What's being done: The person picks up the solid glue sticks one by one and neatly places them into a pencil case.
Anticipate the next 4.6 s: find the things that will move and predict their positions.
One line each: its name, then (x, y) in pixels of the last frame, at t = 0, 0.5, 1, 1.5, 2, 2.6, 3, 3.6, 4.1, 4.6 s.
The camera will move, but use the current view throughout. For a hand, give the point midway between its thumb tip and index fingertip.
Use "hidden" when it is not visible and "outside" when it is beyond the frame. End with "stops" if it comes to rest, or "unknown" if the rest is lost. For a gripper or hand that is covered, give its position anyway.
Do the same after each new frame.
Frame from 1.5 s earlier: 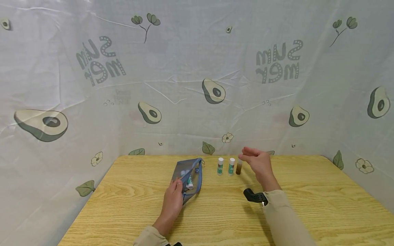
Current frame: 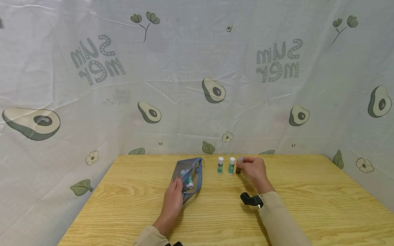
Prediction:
brown glue stick with translucent cap: (239, 166) (241, 164) (241, 161) (240, 155) (240, 154) (239, 154) (239, 151) (238, 148) (237, 148) (232, 148)
right hand: (242, 161) (246, 158) (246, 154) (244, 149) (244, 148) (242, 146) (244, 144) (243, 142) (242, 141) (237, 141)

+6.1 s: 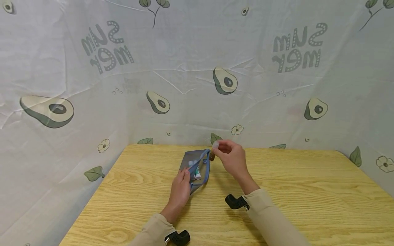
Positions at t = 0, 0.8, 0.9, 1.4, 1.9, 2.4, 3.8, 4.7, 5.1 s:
brown glue stick with translucent cap: (214, 152) (209, 157) (208, 159) (205, 163) (204, 166) (202, 170) (199, 174) stops
right hand: (218, 146) (214, 153) (213, 154) (211, 159) (212, 161) (212, 163) (215, 152) (220, 142) (221, 141)

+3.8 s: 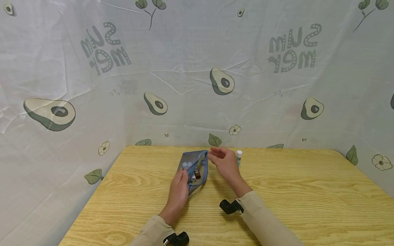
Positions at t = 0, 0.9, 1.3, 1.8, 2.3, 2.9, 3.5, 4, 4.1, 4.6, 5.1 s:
right hand: (213, 152) (218, 143) (218, 141) (223, 139) (236, 135) (249, 132) (244, 141) (240, 150) (240, 151) (241, 154) (242, 151)

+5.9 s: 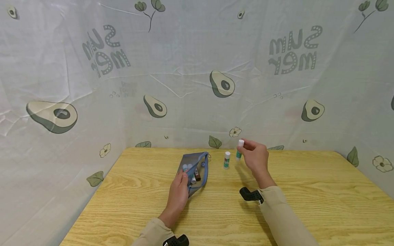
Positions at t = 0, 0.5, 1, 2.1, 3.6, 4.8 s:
green glue stick with white cap: (239, 150) (240, 146) (238, 144) (218, 153) (204, 166) (203, 169)
right hand: (244, 143) (244, 139) (241, 138) (222, 148) (209, 160) (209, 163)

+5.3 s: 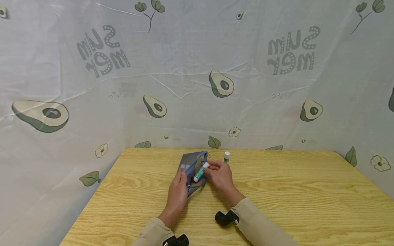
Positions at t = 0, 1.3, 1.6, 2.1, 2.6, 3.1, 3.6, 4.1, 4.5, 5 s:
right hand: (208, 166) (209, 164) (210, 161) (210, 156) (210, 151) (211, 150) (216, 147) (226, 141) (232, 139) (234, 139)

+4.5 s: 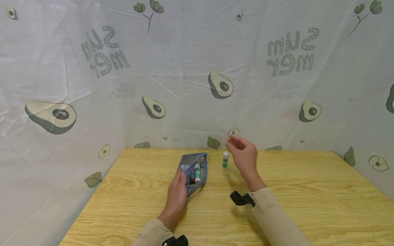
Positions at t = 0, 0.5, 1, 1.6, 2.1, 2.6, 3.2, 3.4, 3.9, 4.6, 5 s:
green glue stick with white cap: (225, 161) (225, 161) (225, 161) (226, 161) (224, 161) (220, 161) (216, 163) (214, 162) (208, 163) (206, 161) (205, 162)
right hand: (232, 139) (234, 140) (229, 149) (228, 152) (229, 152) (227, 153) (225, 156) (225, 157) (219, 157) (217, 156) (215, 158)

